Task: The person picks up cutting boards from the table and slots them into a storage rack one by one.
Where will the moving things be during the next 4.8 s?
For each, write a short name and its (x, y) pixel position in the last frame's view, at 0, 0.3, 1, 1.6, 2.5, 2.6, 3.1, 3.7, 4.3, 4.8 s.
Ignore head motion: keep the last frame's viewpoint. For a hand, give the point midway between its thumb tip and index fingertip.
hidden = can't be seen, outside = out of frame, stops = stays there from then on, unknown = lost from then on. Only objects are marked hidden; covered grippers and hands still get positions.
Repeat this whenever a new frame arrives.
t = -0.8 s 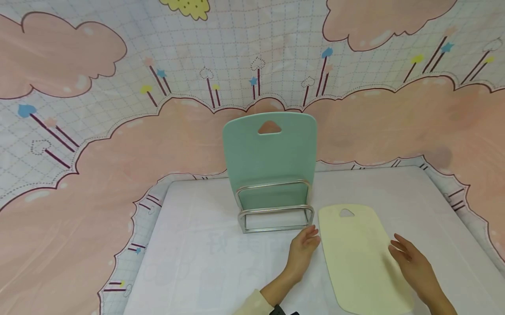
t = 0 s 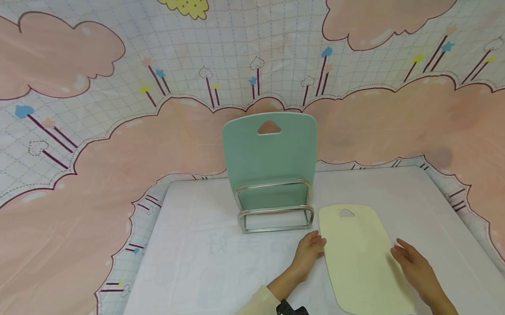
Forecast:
small cream cutting board: (361, 255) (361, 255) (365, 255) (368, 250) (372, 230) (373, 229) (373, 218) (374, 201) (367, 191) (357, 187)
left hand: (317, 235) (315, 233) (329, 231) (336, 225) (332, 214) (332, 213) (333, 209) (331, 197) (321, 189) (312, 186)
right hand: (389, 243) (386, 237) (391, 236) (400, 231) (409, 218) (409, 217) (412, 210) (415, 201) (408, 191) (398, 188)

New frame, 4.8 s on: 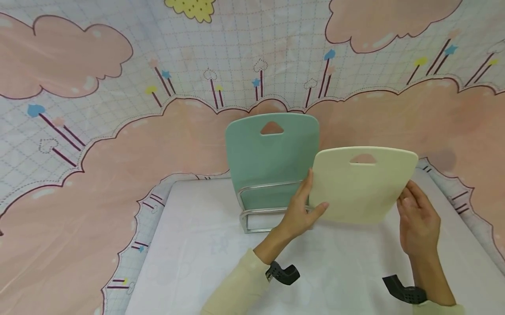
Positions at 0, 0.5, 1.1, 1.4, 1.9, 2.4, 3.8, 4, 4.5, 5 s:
small cream cutting board: (358, 188) (346, 190) (330, 188) (323, 188) (310, 187) (301, 187) (279, 195) stops
left hand: (314, 186) (303, 186) (290, 186) (283, 186) (270, 183) (262, 185) (242, 193) (241, 195) stops
right hand: (399, 189) (382, 191) (364, 193) (357, 192) (343, 191) (334, 190) (311, 192) (310, 192) stops

